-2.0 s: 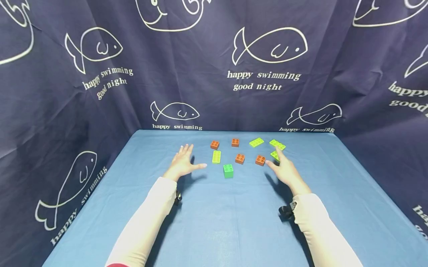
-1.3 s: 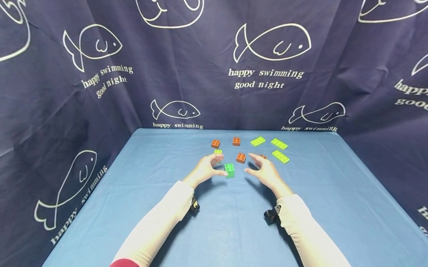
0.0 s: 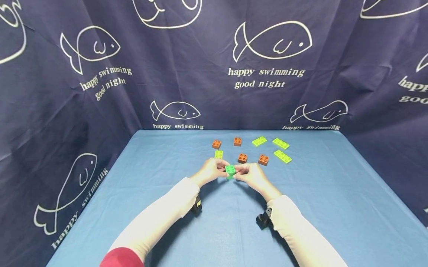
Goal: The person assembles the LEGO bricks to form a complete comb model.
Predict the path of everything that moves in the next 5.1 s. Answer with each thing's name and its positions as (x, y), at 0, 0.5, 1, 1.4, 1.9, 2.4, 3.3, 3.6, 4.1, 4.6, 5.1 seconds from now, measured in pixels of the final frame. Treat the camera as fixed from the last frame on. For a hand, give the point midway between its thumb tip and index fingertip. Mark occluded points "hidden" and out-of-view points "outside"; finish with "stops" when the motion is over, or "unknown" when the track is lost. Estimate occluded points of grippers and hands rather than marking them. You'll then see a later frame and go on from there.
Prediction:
right hand: (238, 172) (238, 170) (238, 171) (242, 163) (260, 152) (269, 153) (269, 158) stops

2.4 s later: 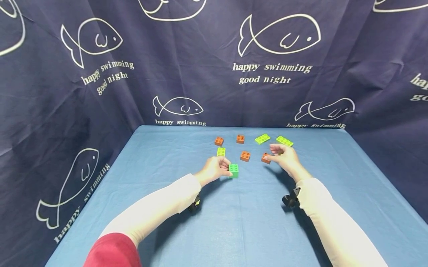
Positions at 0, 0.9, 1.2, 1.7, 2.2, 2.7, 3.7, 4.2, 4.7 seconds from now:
orange square brick: (266, 158) (267, 158) (266, 158) (267, 158) (266, 158) (268, 157) (246, 156) (241, 158) (238, 162)
right hand: (273, 151) (272, 156) (272, 157) (271, 157) (270, 157) (272, 157) (250, 154) (244, 157) (242, 162)

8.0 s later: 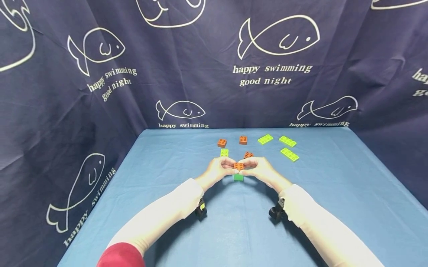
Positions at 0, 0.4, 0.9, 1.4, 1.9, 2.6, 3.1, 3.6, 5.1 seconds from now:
lime green flat plate: (225, 154) (225, 154) (225, 154) (225, 153) (225, 154) (226, 154) (227, 156) (234, 155) (243, 159)
left hand: (241, 168) (240, 164) (234, 155) (230, 154) (230, 158) (228, 158) (227, 159) (233, 156) (241, 159)

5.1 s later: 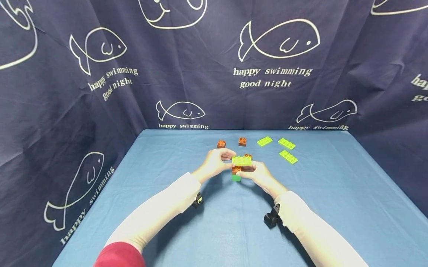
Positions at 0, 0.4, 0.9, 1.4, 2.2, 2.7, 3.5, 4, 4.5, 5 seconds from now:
left hand: (240, 160) (239, 164) (240, 166) (240, 166) (239, 166) (240, 166) (240, 167) (241, 161) (230, 149) (226, 146)

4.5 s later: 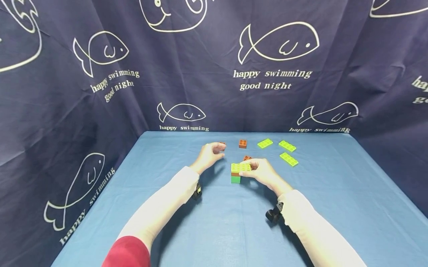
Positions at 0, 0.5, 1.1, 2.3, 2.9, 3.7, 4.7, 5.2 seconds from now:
orange square brick: (223, 145) (223, 145) (222, 146) (219, 145) (216, 148) (218, 146) (232, 156) (232, 161)
left hand: (230, 150) (226, 147) (226, 146) (223, 146) (220, 148) (222, 147) (236, 156) (237, 161)

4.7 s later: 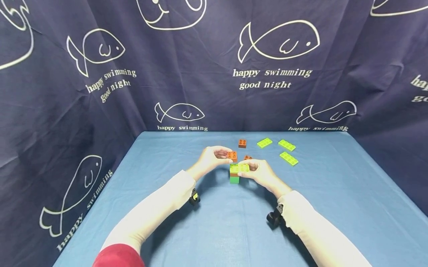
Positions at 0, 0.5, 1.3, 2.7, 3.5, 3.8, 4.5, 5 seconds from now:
orange square brick: (233, 156) (234, 161) (234, 165) stops
left hand: (236, 157) (238, 162) (238, 165) stops
right hand: (242, 169) (242, 169) (243, 169) (240, 164) (241, 165) (245, 161) (268, 153) (281, 153)

